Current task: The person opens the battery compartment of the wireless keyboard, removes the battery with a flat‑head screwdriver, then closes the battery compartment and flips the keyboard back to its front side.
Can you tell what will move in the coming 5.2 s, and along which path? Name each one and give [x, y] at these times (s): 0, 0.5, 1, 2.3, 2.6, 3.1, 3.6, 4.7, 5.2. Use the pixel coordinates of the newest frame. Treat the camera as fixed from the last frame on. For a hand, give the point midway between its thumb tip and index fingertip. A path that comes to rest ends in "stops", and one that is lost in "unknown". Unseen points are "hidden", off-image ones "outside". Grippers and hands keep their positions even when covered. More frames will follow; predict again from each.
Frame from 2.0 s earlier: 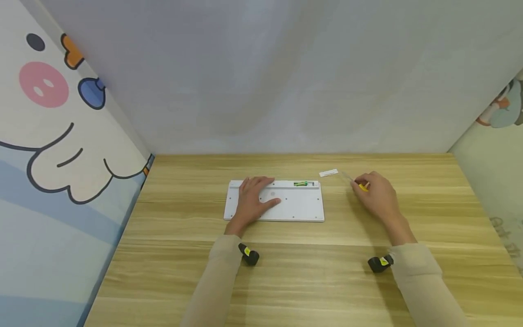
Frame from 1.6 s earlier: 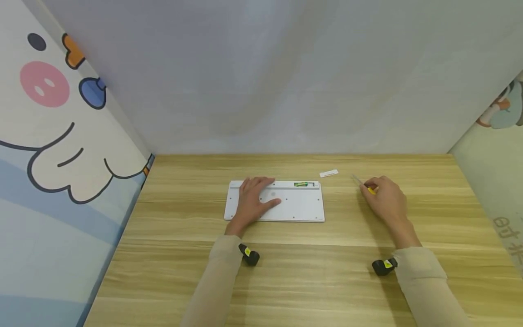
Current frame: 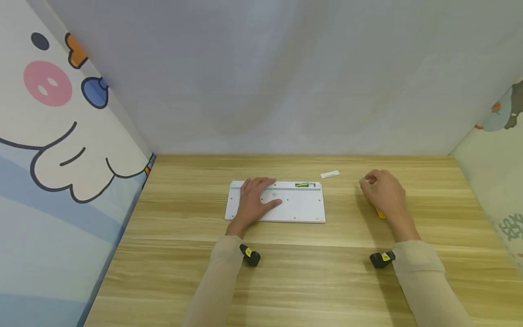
green battery: [303, 185] [303, 185] [303, 185] [302, 185] [305, 183] [323, 181] [336, 184] [342, 181] [340, 181]
right hand: [354, 179] [335, 175] [317, 179] [302, 182] [306, 181] [323, 179] [336, 181] [340, 179] [332, 177]

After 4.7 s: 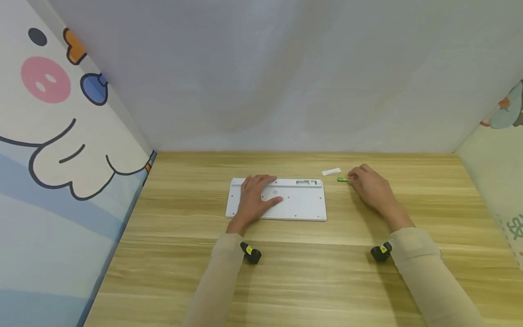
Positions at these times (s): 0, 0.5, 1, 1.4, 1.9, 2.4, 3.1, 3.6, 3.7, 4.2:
white battery cover: [331, 172] [331, 172] [330, 172] [330, 170] [330, 169] [329, 170] [326, 169] [324, 172] [323, 173] [320, 165]
right hand: [341, 177] [333, 175] [327, 172] [325, 171] [326, 170] [325, 168] [323, 169] [320, 171] [320, 171] [315, 173]

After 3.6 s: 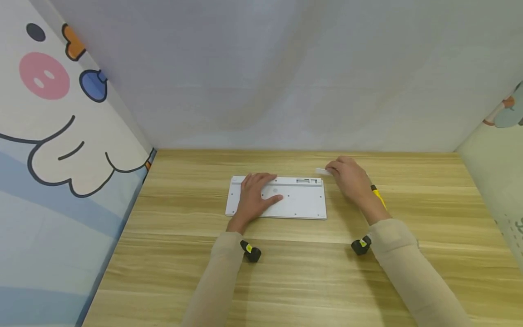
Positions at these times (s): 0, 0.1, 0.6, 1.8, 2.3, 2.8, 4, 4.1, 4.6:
white battery cover: [324, 171] [323, 172] [320, 164] [319, 160] [318, 161] [318, 161] [318, 160] [318, 160] [312, 172]
right hand: [321, 169] [320, 169] [315, 172] [317, 163] [316, 163] [316, 163] [316, 160] [315, 161] [310, 169]

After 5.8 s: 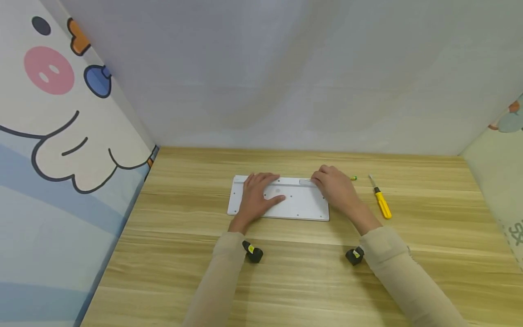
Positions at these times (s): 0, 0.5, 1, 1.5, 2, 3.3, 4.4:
left hand: [278, 185] [278, 185] [278, 185] [278, 184] [278, 185] [301, 190] [319, 197]
right hand: [306, 179] [306, 178] [306, 179] [304, 182] [304, 182] [348, 183] [368, 194]

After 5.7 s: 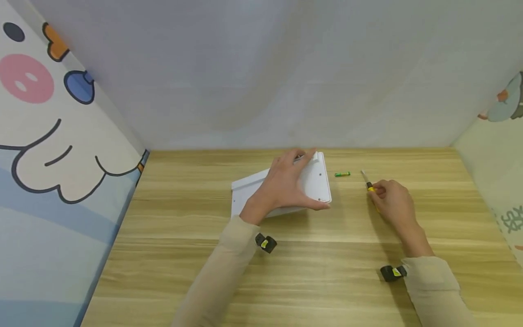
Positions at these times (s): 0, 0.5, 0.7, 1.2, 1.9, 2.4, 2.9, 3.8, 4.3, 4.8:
white wireless keyboard: [279, 186] [282, 180] [283, 178] [279, 176] [272, 176] [276, 177] [282, 178] [285, 177] [282, 178] [285, 181]
left hand: [315, 176] [306, 160] [302, 156] [286, 151] [266, 149] [263, 150] [272, 149] [270, 148] [254, 150] [246, 163]
right hand: [362, 190] [360, 190] [361, 190] [361, 190] [361, 188] [327, 188] [297, 200] [290, 204] [298, 202] [311, 198]

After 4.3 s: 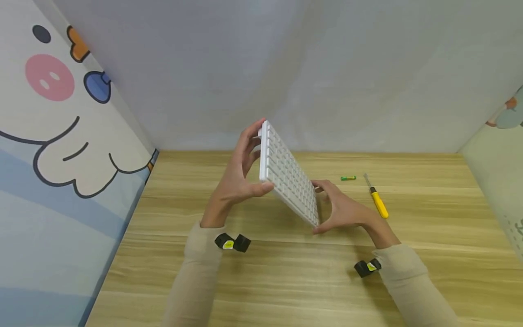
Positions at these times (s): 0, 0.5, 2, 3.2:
white wireless keyboard: [290, 178] [292, 182] [290, 195] hidden
left hand: [265, 150] [256, 163] [243, 189] unknown
right hand: [304, 203] [318, 200] [326, 198] unknown

